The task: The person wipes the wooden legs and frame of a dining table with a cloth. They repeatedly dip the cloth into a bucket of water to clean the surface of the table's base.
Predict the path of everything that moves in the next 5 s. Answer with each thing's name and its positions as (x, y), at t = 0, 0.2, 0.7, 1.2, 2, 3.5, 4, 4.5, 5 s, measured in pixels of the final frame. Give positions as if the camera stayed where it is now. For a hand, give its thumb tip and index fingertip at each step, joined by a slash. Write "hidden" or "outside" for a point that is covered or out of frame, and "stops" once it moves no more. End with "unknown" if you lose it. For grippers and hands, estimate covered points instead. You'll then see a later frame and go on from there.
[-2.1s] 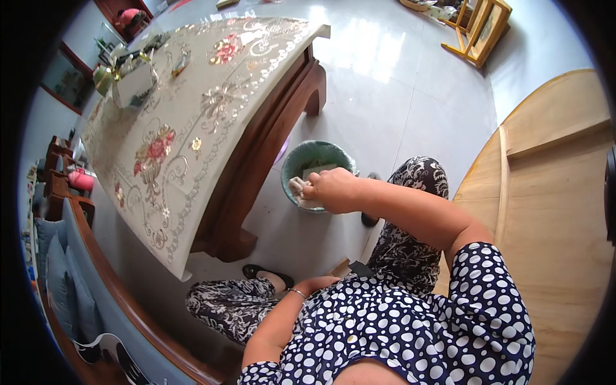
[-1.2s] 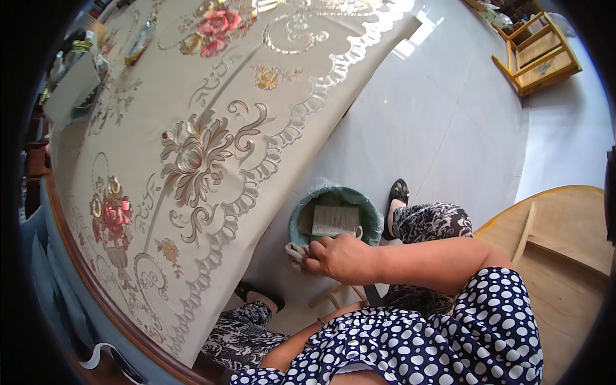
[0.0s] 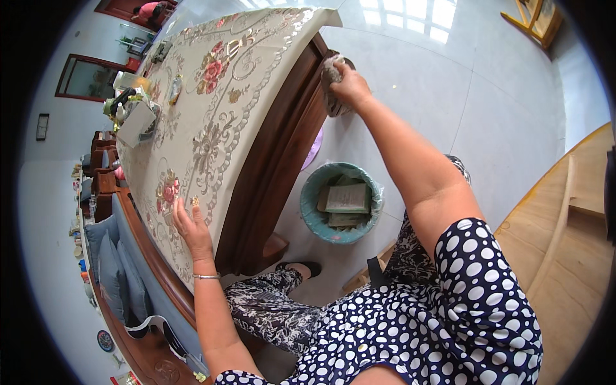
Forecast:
gray cleaning cloth: (332, 85) (330, 73) (322, 91) (285, 145) (247, 251) (346, 68) (312, 112) (259, 228) (268, 199)
left hand: (194, 207)/(181, 198) (199, 206)/(186, 196) (200, 205)/(189, 195) (202, 199)/(190, 191) (207, 193)/(193, 186) (203, 204)/(192, 193) (204, 199)/(192, 188) (207, 195)/(193, 187) (202, 198)/(193, 190)
right hand: (332, 85)/(335, 63) (332, 72)/(333, 51) (312, 86)/(316, 85) (293, 154)/(285, 150) (256, 256)/(245, 246) (341, 65)/(340, 50) (314, 121)/(310, 113) (267, 242)/(260, 234) (284, 202)/(273, 201)

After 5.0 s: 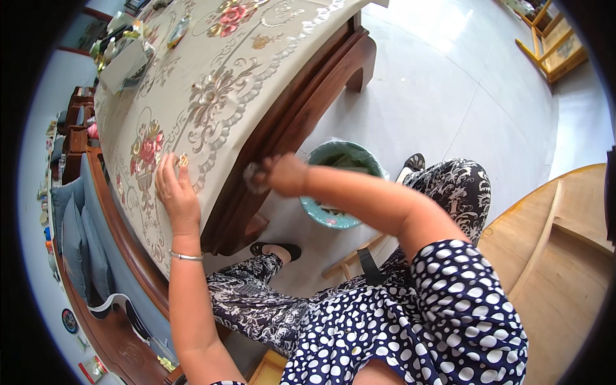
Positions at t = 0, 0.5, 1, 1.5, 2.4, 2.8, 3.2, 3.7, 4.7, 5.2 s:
gray cleaning cloth: (255, 177) (355, 53) (365, 54) (263, 168) (266, 158) (374, 53) (354, 64) (287, 145) (363, 54) (343, 73)
right hand: (274, 184)/(261, 180) (364, 64)/(353, 50) (361, 53)/(360, 46) (267, 182)/(265, 171) (285, 169)/(270, 162) (374, 53)/(375, 39) (355, 57)/(364, 49) (282, 154)/(300, 130) (368, 47)/(383, 42) (338, 73)/(356, 68)

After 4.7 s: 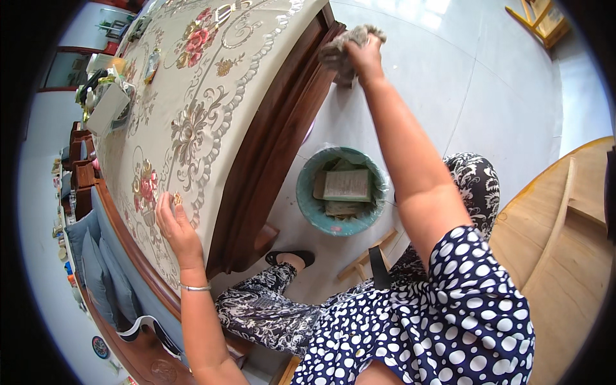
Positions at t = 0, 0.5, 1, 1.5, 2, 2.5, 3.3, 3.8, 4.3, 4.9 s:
gray cleaning cloth: (344, 50) (327, 74) (278, 172) (339, 131) (314, 176) (336, 51) (274, 193) (273, 204) (324, 116) (336, 95)
teal plastic bin with liner: (342, 191) (342, 191) (342, 191) (342, 191) (332, 232) (337, 237) stops
right hand: (347, 43)/(363, 33) (321, 75)/(339, 65) (274, 185)/(286, 163) (339, 122)/(339, 117) (311, 171)/(321, 158) (330, 55)/(349, 42) (272, 202)/(282, 180) (266, 189)/(271, 193) (318, 98)/(321, 103) (337, 94)/(336, 82)

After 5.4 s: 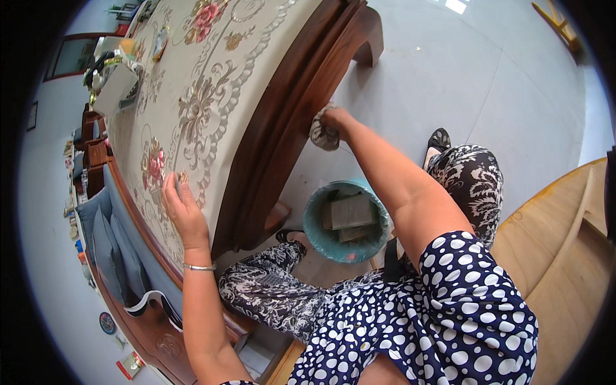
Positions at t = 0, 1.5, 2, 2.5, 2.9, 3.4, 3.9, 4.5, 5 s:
gray cleaning cloth: (323, 130) (350, 74) (307, 165) (275, 226) (278, 227) (288, 191) (342, 87) (349, 80) (347, 31)
right hand: (317, 124)/(315, 123) (350, 66)/(348, 60) (300, 152)/(296, 152) (276, 221)/(269, 213) (277, 220)/(272, 216) (285, 177)/(284, 170) (345, 74)/(349, 66) (348, 70)/(346, 65) (345, 38)/(357, 21)

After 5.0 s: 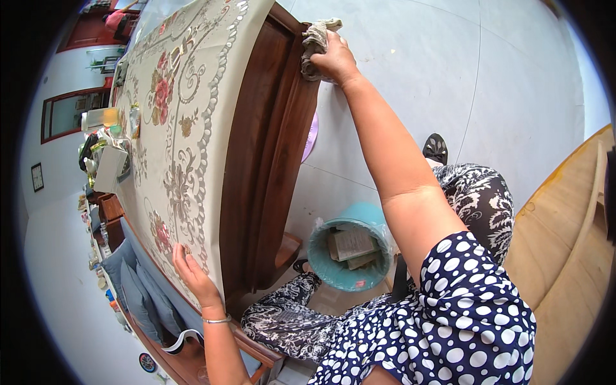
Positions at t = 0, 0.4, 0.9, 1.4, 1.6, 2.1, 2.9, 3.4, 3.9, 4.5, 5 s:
gray cleaning cloth: (316, 46) (303, 108) (284, 197) (291, 180) (301, 166) (320, 45) (366, 96) (335, 42) (330, 42) (379, 76) (343, 43)
left hand: (187, 256)/(178, 244) (188, 255)/(181, 243) (191, 250)/(185, 239) (193, 258)/(186, 246) (194, 259)/(187, 247) (194, 265)/(187, 252) (197, 271)/(189, 258) (199, 270)/(191, 257) (202, 271)/(194, 259) (207, 271)/(194, 261) (206, 272)/(199, 258)
right hand: (314, 55)/(325, 31) (305, 112)/(307, 97) (286, 211)/(288, 187) (295, 182)/(293, 169) (306, 167)/(303, 154) (324, 57)/(327, 38) (366, 92)/(369, 84) (342, 41)/(333, 32) (330, 47)/(327, 46) (363, 71)/(359, 66) (349, 44)/(339, 38)

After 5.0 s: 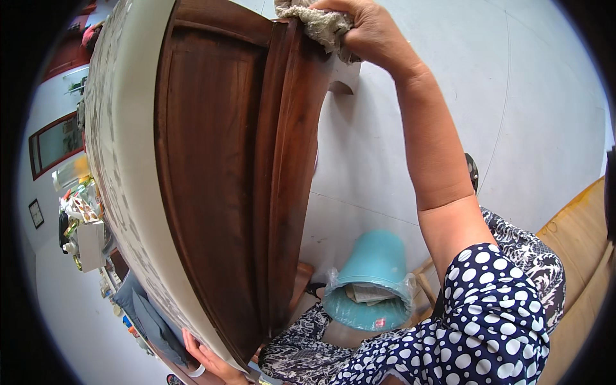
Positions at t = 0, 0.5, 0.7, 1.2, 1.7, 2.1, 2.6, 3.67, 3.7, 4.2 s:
gray cleaning cloth: (320, 23) (367, 71) (370, 88) (337, 90) (339, 104) (340, 104) (333, 109) (343, 143) (344, 148) (352, 107)
right hand: (330, 24)/(312, 14) (369, 67)/(368, 57) (372, 85)/(384, 78) (314, 86)/(307, 82) (346, 91)/(340, 89) (343, 93)/(338, 91) (325, 83)/(320, 79) (348, 136)/(335, 125) (348, 147)/(332, 137) (356, 82)/(346, 81)

